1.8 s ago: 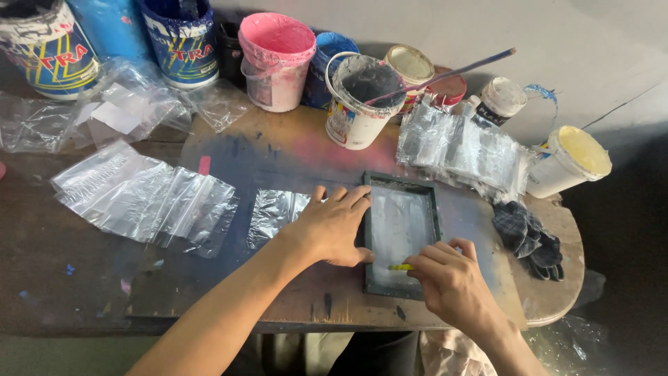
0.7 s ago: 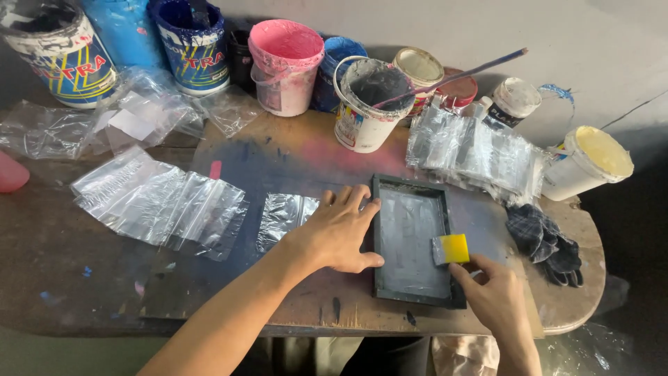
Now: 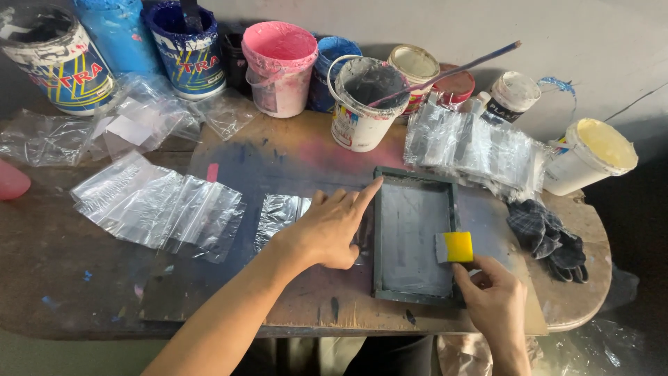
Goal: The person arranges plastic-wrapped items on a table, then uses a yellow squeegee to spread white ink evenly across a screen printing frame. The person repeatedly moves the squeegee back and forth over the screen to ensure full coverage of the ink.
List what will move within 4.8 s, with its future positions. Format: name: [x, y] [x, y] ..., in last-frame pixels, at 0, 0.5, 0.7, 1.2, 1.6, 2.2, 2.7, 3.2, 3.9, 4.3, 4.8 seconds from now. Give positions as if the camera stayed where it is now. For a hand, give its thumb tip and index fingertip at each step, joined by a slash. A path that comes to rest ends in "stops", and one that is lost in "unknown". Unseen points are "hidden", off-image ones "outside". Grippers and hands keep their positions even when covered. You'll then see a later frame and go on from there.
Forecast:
dark screen printing frame: [416, 236] [421, 236] [421, 235] [423, 235] [425, 236] [505, 211] [422, 217] [379, 230] [371, 230] stops
yellow squeegee: [455, 248] [459, 249] [459, 249] [461, 250] [463, 251] [550, 239] [464, 231] [417, 237] [408, 239] stops
left hand: [354, 250]/[379, 181] [351, 248]/[377, 176] [351, 249]/[377, 177] [350, 249]/[377, 177] [351, 251]/[377, 178] [351, 248]/[371, 208] [360, 209]/[349, 200] [340, 224]/[314, 238] [331, 224]/[309, 240] stops
right hand: [457, 268]/[461, 264] [459, 270]/[462, 264] [459, 270]/[463, 264] [461, 271]/[466, 273] [463, 273]/[466, 268] [539, 262]/[549, 258] [465, 254]/[465, 252] [421, 259]/[424, 254] [411, 260]/[414, 252] [407, 265]/[410, 250] [407, 265]/[413, 252]

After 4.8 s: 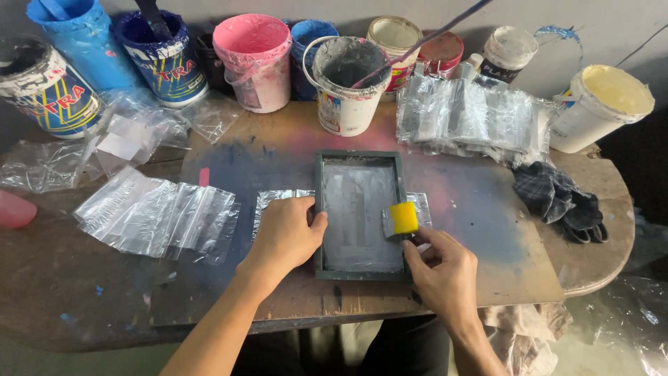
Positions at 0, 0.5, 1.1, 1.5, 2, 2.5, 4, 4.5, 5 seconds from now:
yellow squeegee: [401, 219] [399, 220] [400, 220] [399, 220] [397, 219] [378, 193] [356, 222] [352, 174] [355, 242]
left hand: [320, 214]/[299, 230] [320, 214]/[299, 233] [321, 216]/[303, 234] [320, 217]/[301, 234] [325, 221]/[317, 186] [316, 221]/[315, 193] [324, 232]/[318, 191] stops
right hand: [407, 245]/[412, 231] [405, 244]/[409, 232] [406, 243]/[409, 234] [404, 244]/[409, 233] [408, 238]/[414, 221] [390, 195]/[395, 193] [368, 228]/[362, 221] [362, 173]/[359, 171] [363, 243]/[362, 244]

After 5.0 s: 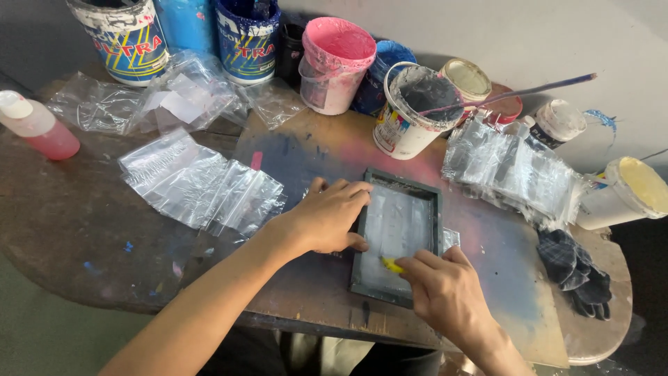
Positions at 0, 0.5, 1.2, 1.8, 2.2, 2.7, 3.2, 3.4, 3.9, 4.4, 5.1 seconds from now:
yellow squeegee: [392, 265] [393, 194] [383, 271] [403, 232] [398, 276] [399, 203] [390, 267] [390, 266] [406, 209] [391, 262] [430, 248]
right hand: [401, 268]/[399, 269] [406, 198]/[399, 195] [399, 271]/[393, 270] [425, 237]/[409, 234] [416, 279]/[404, 276] [414, 211]/[403, 201] [407, 271]/[396, 269] [409, 270]/[395, 267] [419, 212]/[415, 209] [411, 267]/[396, 262] [437, 253]/[438, 249]

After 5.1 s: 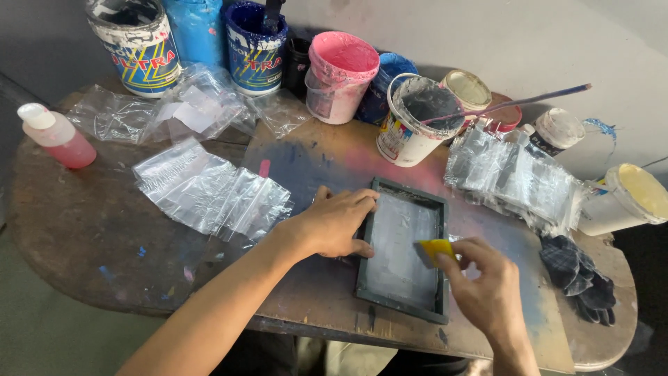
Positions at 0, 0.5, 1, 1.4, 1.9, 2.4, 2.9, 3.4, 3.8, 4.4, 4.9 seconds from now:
dark screen printing frame: [404, 249] [407, 247] [408, 248] [408, 248] [406, 249] [409, 247] [410, 245] [387, 221] [343, 218] [365, 236] [360, 235]
yellow squeegee: [434, 252] [443, 252] [441, 253] [441, 253] [441, 253] [446, 254] [447, 253] [429, 222] [387, 218] [403, 240] [398, 240]
left hand: [374, 253]/[372, 211] [375, 251]/[373, 209] [378, 223]/[372, 209] [390, 210]/[362, 207] [376, 207]/[360, 216] [378, 205]/[361, 211] [377, 205]/[361, 210] [351, 178]/[335, 187] [308, 176]/[293, 189] [336, 194]/[320, 204] [333, 194]/[316, 206]
right hand: [441, 257]/[442, 253] [447, 247]/[454, 241] [471, 257]/[467, 244] [466, 257]/[460, 243] [465, 256]/[457, 245] [469, 258]/[458, 249] [470, 258]/[458, 250] [472, 253]/[466, 239] [477, 253]/[476, 240] [469, 254]/[468, 241] [467, 255]/[466, 242]

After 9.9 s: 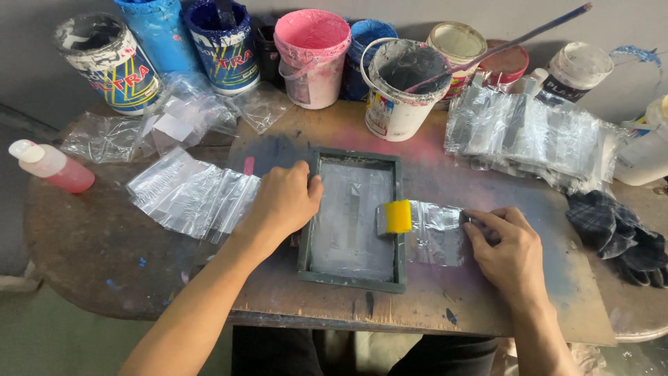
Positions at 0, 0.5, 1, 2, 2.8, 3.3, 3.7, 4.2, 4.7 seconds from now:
left hand: [315, 181]/[303, 182] [314, 183]/[300, 186] [315, 184]/[300, 188] [282, 220]/[293, 201] [290, 219]/[302, 172] [314, 218]/[316, 185] [310, 215]/[315, 185] [308, 215]/[314, 184] [309, 216]/[310, 179]

